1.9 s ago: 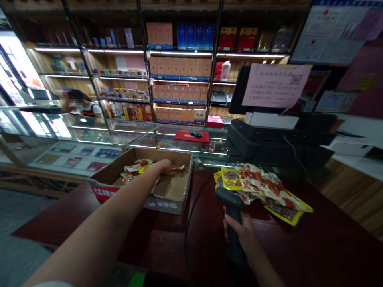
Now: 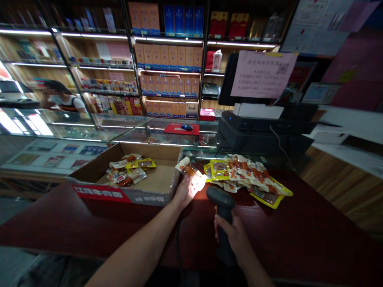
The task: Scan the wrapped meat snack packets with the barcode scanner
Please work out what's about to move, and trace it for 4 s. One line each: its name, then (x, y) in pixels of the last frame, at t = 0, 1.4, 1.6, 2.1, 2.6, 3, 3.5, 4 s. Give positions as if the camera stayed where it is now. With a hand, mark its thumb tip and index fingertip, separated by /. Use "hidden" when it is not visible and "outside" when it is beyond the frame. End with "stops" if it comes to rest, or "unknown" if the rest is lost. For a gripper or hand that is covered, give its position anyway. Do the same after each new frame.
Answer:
black handheld barcode scanner: (223, 213) (305, 216) (277, 211) (221, 207) (213, 205) (219, 209) (218, 213) (215, 213)
cream and orange snack packet: (191, 171) (250, 163) (238, 161) hidden hidden hidden hidden hidden
cream and orange snack packet: hidden hidden hidden hidden hidden hidden (162, 168) (168, 156)
left hand: (193, 175)/(195, 171) (255, 166)/(251, 161) (233, 166)/(229, 161) (148, 159)/(140, 155) (147, 177)/(148, 171) (162, 179)/(157, 173) (158, 176)/(156, 171) (171, 160)/(171, 156)
right hand: (214, 213)/(215, 211) (292, 211)/(292, 217) (267, 209)/(264, 207) (213, 206)/(214, 202) (205, 206)/(207, 203) (209, 209)/(212, 204) (210, 213)/(211, 208) (206, 215)/(207, 210)

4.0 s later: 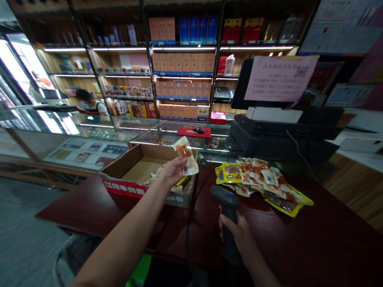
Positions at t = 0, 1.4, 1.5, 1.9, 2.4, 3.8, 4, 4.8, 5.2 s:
black handheld barcode scanner: (228, 212) (250, 226) (255, 226) (324, 254) (361, 276) (234, 216) (234, 218) (230, 209) (245, 219)
cream and orange snack packet: (186, 155) (214, 181) (217, 181) (278, 211) (299, 221) (281, 224) stops
yellow meat snack packet: hidden (180, 174) (180, 174) (180, 174) (180, 174) (180, 171) (181, 163) (193, 174) (212, 196)
left hand: (187, 159)/(187, 156) (216, 181)/(214, 178) (218, 182)/(216, 179) (271, 214)/(266, 206) (279, 226)/(276, 213) (181, 175)/(180, 171) (181, 163)/(180, 161) (193, 174)/(193, 169) (209, 193)/(212, 189)
right hand: (220, 213)/(220, 210) (241, 226)/(240, 223) (246, 226)/(243, 222) (311, 246)/(306, 246) (343, 263)/(333, 260) (225, 215)/(227, 215) (225, 218)/(226, 216) (219, 212)/(221, 213) (235, 218)/(236, 214)

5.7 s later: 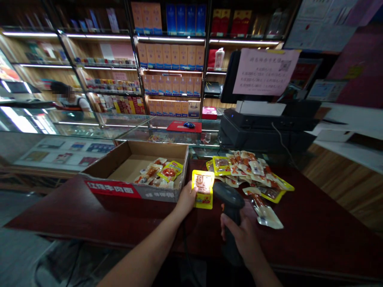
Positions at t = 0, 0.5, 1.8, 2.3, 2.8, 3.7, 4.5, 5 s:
black handheld barcode scanner: (230, 211) (252, 215) (228, 214) (222, 211) (223, 214) (226, 224) (228, 224) (286, 225)
yellow meat snack packet: (202, 189) (216, 194) (258, 203) stops
yellow meat snack packet: (171, 171) (171, 171) (171, 171) (170, 167) (170, 163) (194, 182) (196, 182) (251, 196)
left hand: (197, 188)/(200, 184) (215, 195)/(216, 186) (180, 162)/(178, 163) unknown
right hand: (221, 212)/(222, 209) (243, 214)/(243, 210) (219, 214)/(221, 211) (213, 211)/(216, 208) (213, 214)/(216, 212) (217, 227)/(218, 224) (218, 227)/(218, 221) (274, 223)/(273, 232)

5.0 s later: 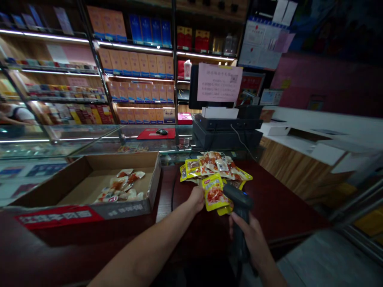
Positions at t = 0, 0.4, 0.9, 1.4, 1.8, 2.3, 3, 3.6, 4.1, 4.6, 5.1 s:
black handheld barcode scanner: (239, 211) (246, 214) (213, 212) (183, 214) (184, 215) (196, 212) (185, 225) (206, 214) (239, 214) (231, 216) (194, 214)
yellow meat snack packet: (214, 192) (220, 194) (205, 208) stops
cream and orange snack packet: hidden hidden hidden (114, 193) (126, 168) (167, 182) (168, 181) (177, 189) (216, 194) (212, 188) (211, 195)
left hand: (210, 190)/(211, 186) (217, 193)/(210, 181) (184, 184)/(183, 175) (121, 190)/(114, 185) (127, 167)/(132, 163) (166, 180)/(175, 180) (165, 180)/(174, 183) (178, 186)/(181, 188) (222, 193)/(219, 187) (210, 194)/(207, 188) (144, 166)/(142, 168)
right hand: (231, 212)/(232, 220) (236, 213)/(238, 221) (203, 213)/(207, 218) (173, 218)/(178, 216) (175, 218)/(179, 215) (186, 214)/(190, 209) (174, 231)/(179, 228) (196, 216)/(200, 217) (232, 214)/(234, 221) (220, 216)/(223, 221) (185, 219)/(188, 215)

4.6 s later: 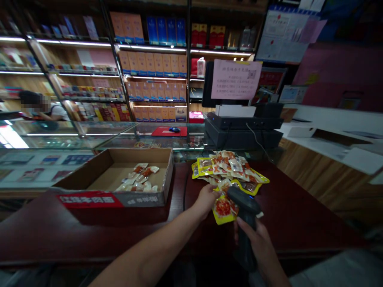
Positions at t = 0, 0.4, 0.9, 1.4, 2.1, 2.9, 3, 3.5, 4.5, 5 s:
black handheld barcode scanner: (246, 216) (207, 210) (198, 208) (199, 211) (206, 215) (208, 216) (210, 215) (245, 212) (228, 208) (192, 200)
cream and orange snack packet: (139, 169) (139, 164) (140, 158) (141, 151) (181, 175) (182, 176) (185, 177) (218, 197) stops
left hand: (223, 192)/(220, 187) (159, 161)/(158, 162) unknown
right hand: (235, 215)/(237, 221) (198, 214)/(201, 211) (188, 212)/(192, 210) (190, 213)/(193, 211) (196, 217)/(201, 215) (197, 218)/(201, 215) (201, 217)/(204, 214) (235, 213)/(236, 217) (219, 207)/(221, 208) (183, 202)/(187, 199)

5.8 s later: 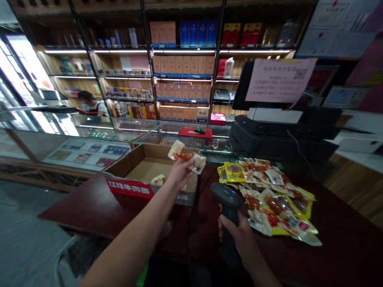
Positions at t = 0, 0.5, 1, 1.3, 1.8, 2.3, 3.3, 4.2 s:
black handheld barcode scanner: (229, 210) (248, 228) (249, 230) (270, 231) (335, 248) (329, 249) (227, 217) (235, 215)
cream and orange snack packet: (187, 157) (214, 181) (214, 180) (229, 189) (267, 206) (265, 206) (258, 207) (258, 207)
cream and orange snack packet: hidden (166, 181) (166, 181) (166, 181) (166, 181) (166, 181) (166, 177) (194, 170)
left hand: (195, 159)/(194, 156) (219, 181)/(216, 179) (217, 181)/(215, 177) (232, 189)/(233, 187) (277, 210)/(271, 209) (263, 204)/(255, 205) (166, 176)/(164, 171) (187, 168)/(178, 171)
right hand: (220, 214)/(221, 210) (237, 227)/(238, 226) (238, 230)/(239, 231) (260, 230)/(260, 234) (319, 241)/(314, 248) (311, 242)/(310, 251) (217, 219)/(218, 215) (225, 216)/(226, 215)

